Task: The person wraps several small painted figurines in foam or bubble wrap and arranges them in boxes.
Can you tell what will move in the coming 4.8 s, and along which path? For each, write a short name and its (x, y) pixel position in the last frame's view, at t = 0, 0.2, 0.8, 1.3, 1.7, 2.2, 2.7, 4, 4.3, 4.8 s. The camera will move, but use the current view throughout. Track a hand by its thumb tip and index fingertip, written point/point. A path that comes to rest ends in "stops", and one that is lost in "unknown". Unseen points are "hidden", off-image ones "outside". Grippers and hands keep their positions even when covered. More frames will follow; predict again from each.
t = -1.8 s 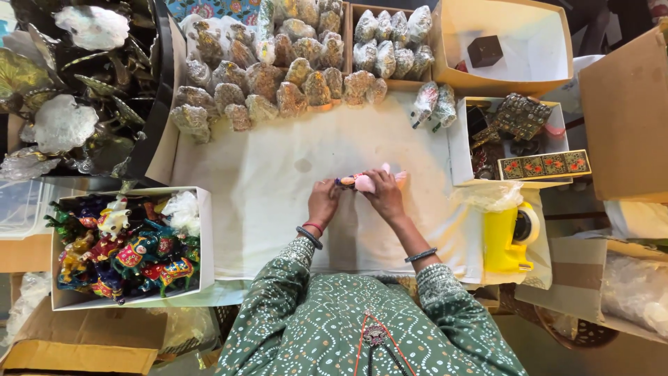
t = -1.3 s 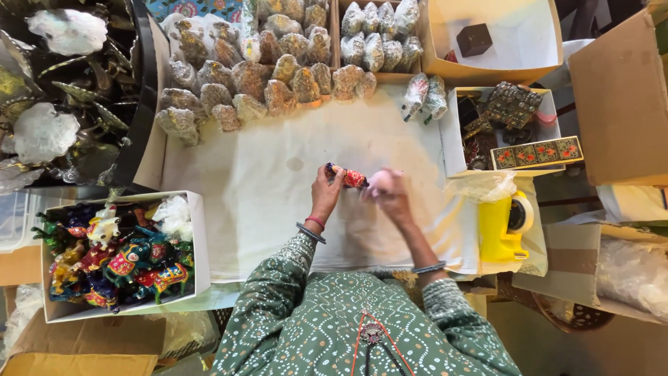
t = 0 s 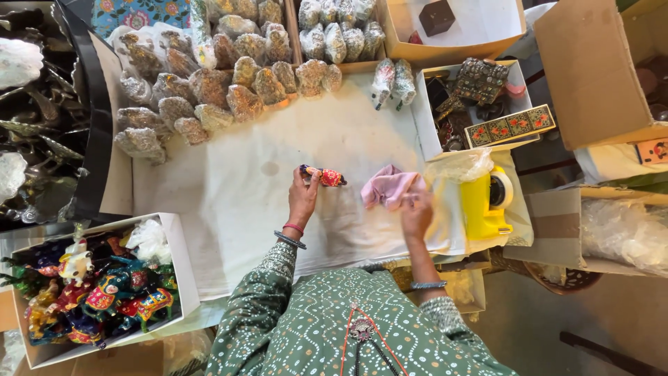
pink cloth: (390, 187) (391, 188) (375, 175) (383, 189) (376, 169) (379, 105) (374, 176) (370, 178) (367, 168) (361, 165)
right hand: (401, 196)/(410, 189) (407, 190)/(429, 189) (360, 200)/(369, 180) (385, 194)/(391, 185) (394, 157)/(389, 152) (392, 110)/(394, 107) (387, 212)/(391, 200) (381, 218)/(376, 205) (379, 186)/(370, 173) (353, 181)/(360, 154)

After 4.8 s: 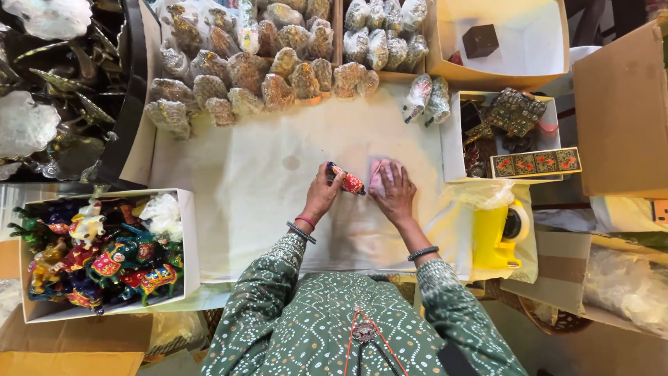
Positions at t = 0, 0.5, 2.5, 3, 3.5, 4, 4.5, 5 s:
dark blue and red painted animal figurine: (348, 181) (335, 173) (353, 159) (353, 158) (352, 157) (348, 177) (341, 187) (343, 195)
pink cloth: (382, 175) (348, 175) (360, 166) (359, 166) (358, 165) (360, 184) (369, 188) (371, 178)
right hand: (370, 190)/(382, 165) (347, 182)/(347, 174) (346, 172)/(365, 159) (346, 171)/(365, 159) (346, 170)/(364, 158) (357, 172)/(352, 172) (366, 184)/(361, 185) (362, 174)/(369, 164)

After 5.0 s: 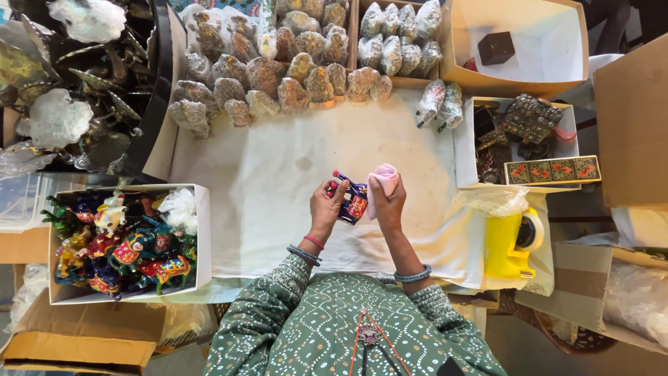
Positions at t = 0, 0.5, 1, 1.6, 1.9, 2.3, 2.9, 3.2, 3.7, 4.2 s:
dark blue and red painted animal figurine: (354, 200) (357, 201) (358, 205) (356, 190) (348, 177) (347, 163) (343, 173) (343, 176) (328, 169) (328, 169)
pink cloth: (382, 184) (410, 178) (383, 178) (393, 172) (352, 195) (389, 213) (408, 213) (411, 208) (396, 202) (396, 202)
left hand: (347, 182)/(343, 190) (347, 183)/(347, 191) (348, 186)/(364, 193) (340, 183)/(357, 181) (335, 180)/(348, 172) (351, 174)/(341, 155) (349, 183)/(335, 162) (343, 189)/(327, 169) (305, 207)/(294, 196) (259, 258)/(256, 252)
right hand: (373, 179)/(380, 169) (414, 165)/(409, 166) (371, 174)/(374, 171) (393, 158)/(392, 158) (348, 200)/(361, 179) (384, 218)/(391, 207) (405, 218)/(410, 214) (407, 211)/(416, 210) (412, 211)/(425, 198) (370, 199)/(380, 176)

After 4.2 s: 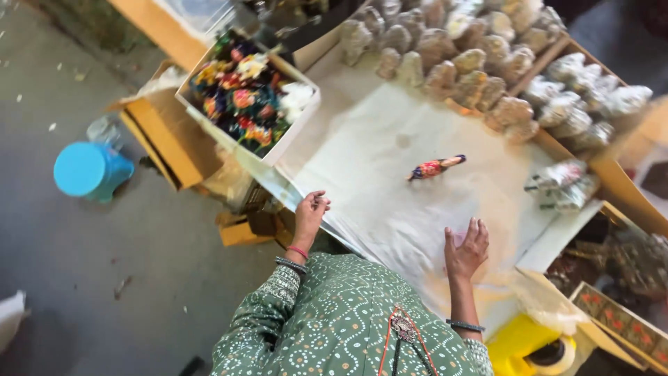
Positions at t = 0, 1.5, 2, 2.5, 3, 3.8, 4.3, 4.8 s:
crumpled white plastic wad: (295, 100) (295, 100) (271, 102) (307, 101) (299, 101) (284, 102) stops
left hand: (326, 198)/(326, 192) (268, 99)/(269, 92) (233, 88)/(236, 78) (309, 121)/(315, 101) (312, 115)/(317, 114) (215, 184)/(213, 181) (259, 191)/(254, 185) (210, 185)/(211, 183)

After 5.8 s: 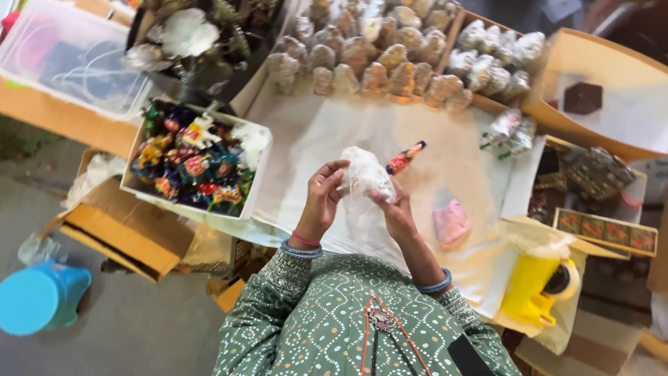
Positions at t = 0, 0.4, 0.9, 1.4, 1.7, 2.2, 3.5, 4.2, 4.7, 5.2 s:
clear bubble wrap sheet: (365, 178) (381, 187) (391, 190) (394, 188) (384, 193) (377, 213) (392, 181) (380, 187) (385, 153) (374, 158)
left hand: (339, 172)/(345, 163) (330, 156)/(330, 144) (357, 185)/(376, 182) (358, 179)/(366, 176) (338, 172)/(342, 172) (345, 201)/(356, 185) (350, 168)/(349, 162) (336, 178)/(336, 155) (347, 177)/(339, 148) (353, 199)/(342, 176)
right hand: (373, 198)/(374, 173) (422, 182)/(419, 180) (429, 179)/(422, 174) (444, 182)/(441, 179) (446, 191)/(445, 187) (425, 200)/(424, 175) (430, 180)/(435, 178) (426, 194)/(430, 184) (440, 136)/(442, 128) (419, 127)/(423, 111)

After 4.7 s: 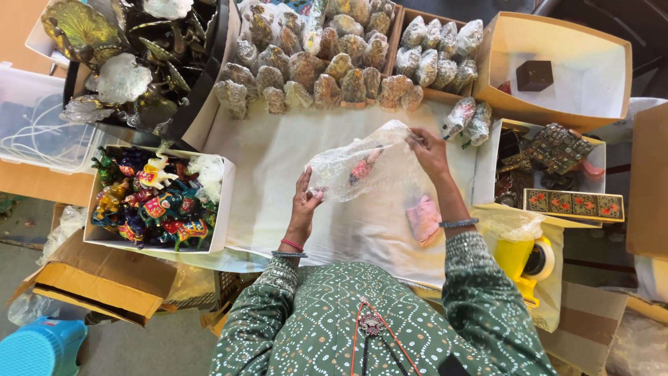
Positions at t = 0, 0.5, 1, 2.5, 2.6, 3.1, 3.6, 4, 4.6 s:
dark blue and red painted animal figurine: (363, 167) (363, 167) (363, 167) (364, 174) (364, 180) (361, 184) (360, 183) (356, 186) (361, 181)
clear bubble wrap sheet: (357, 164) (349, 168) (353, 175) (366, 175) (365, 180) (362, 186) (356, 188) (351, 191) (359, 183)
left hand: (322, 195)/(310, 167) (335, 213)/(321, 191) (314, 206)/(309, 197) (360, 187)/(356, 177) (360, 187)/(356, 180) (340, 190)/(324, 177) (316, 204)/(314, 199) (329, 211)/(319, 197) (359, 206)/(355, 179)
right hand: (408, 138)/(409, 130) (388, 131)/(389, 116) (379, 166)/(385, 145) (367, 175)/(372, 171) (370, 175)/(373, 180) (378, 192)/(386, 179) (396, 196)/(402, 185) (353, 207)/(348, 186) (380, 198)/(384, 181)

